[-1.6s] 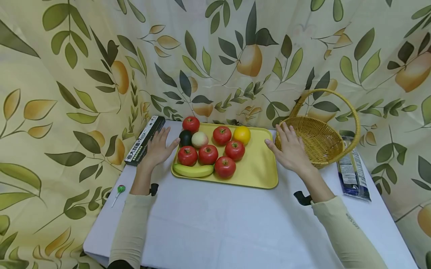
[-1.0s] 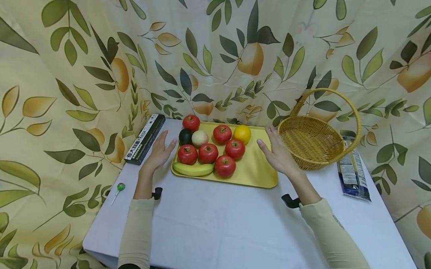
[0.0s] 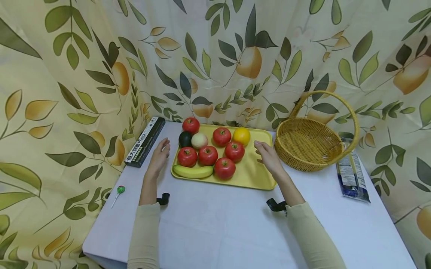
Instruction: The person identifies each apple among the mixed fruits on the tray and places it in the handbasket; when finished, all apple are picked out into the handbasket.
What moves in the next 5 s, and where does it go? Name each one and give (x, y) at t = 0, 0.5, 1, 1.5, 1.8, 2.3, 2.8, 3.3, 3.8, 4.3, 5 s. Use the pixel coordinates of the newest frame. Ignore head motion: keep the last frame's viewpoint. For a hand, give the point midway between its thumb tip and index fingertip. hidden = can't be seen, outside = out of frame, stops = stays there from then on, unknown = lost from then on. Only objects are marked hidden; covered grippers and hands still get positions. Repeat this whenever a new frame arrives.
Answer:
red apple: (234, 152) (234, 152) (234, 152) (233, 152) (233, 151) (234, 152) (238, 151) (243, 147) (250, 141) (255, 139) (263, 135)
left hand: (176, 141) (179, 148) (180, 155) stops
right hand: (263, 142) (257, 145) (251, 147) (247, 146) (246, 146) (247, 146) (251, 145) (256, 141) (263, 135) (268, 133) (276, 129)

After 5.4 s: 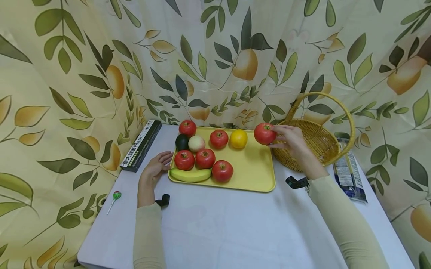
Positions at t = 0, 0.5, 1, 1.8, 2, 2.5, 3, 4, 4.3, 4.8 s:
red apple: (265, 134) (274, 130) (279, 129) (283, 128) (284, 127) (285, 129) (288, 132) stops
right hand: (278, 128) (286, 124) (293, 123) (298, 121) (299, 121) (300, 122) (306, 127) (306, 128) (302, 125) (290, 119)

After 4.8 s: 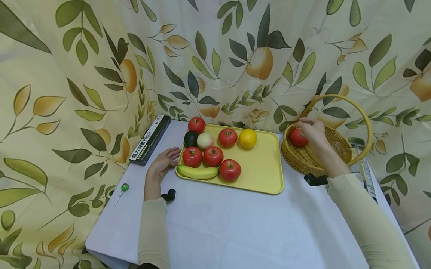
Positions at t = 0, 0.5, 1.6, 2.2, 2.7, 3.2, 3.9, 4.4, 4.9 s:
red apple: (230, 170) (230, 170) (230, 170) (229, 170) (230, 171) (229, 172) (232, 170) (237, 165) (239, 161)
right hand: (303, 121) (283, 127) (246, 155) (240, 161) (240, 162) (240, 163) (244, 161) (248, 157) (251, 153)

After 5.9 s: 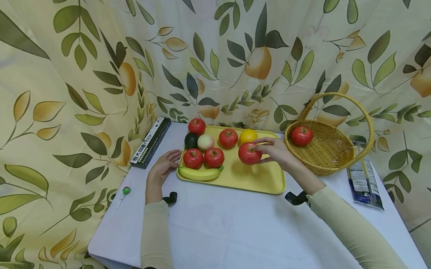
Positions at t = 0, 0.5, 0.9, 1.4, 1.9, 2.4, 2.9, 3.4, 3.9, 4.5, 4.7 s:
red apple: (250, 153) (256, 148) (261, 144) (268, 140) (276, 137) (286, 136) (296, 137) (301, 141) stops
right hand: (260, 145) (267, 140) (272, 137) (279, 132) (289, 128) (298, 128) (308, 130) (314, 134) stops

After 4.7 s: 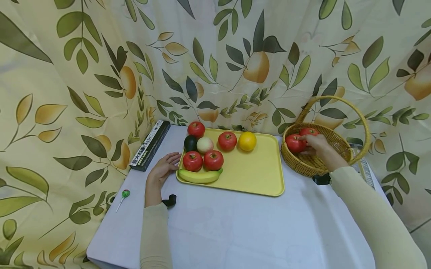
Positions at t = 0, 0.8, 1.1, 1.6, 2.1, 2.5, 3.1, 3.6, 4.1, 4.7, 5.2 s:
right hand: (312, 139) (311, 141) (311, 137) (302, 130) (285, 128) (270, 131) (252, 137) (239, 145) (231, 147) (224, 150) (223, 152)

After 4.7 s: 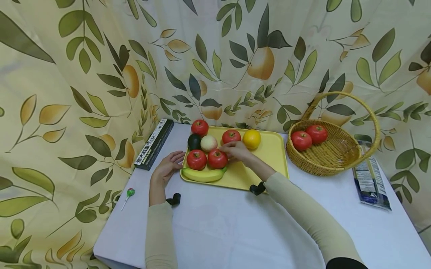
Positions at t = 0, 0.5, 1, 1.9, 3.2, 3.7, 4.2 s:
red apple: (217, 158) (217, 159) (219, 157) (225, 152) (235, 150) (239, 148) (243, 147)
right hand: (228, 148) (227, 150) (229, 149) (235, 144) (246, 142) (251, 140) (256, 139)

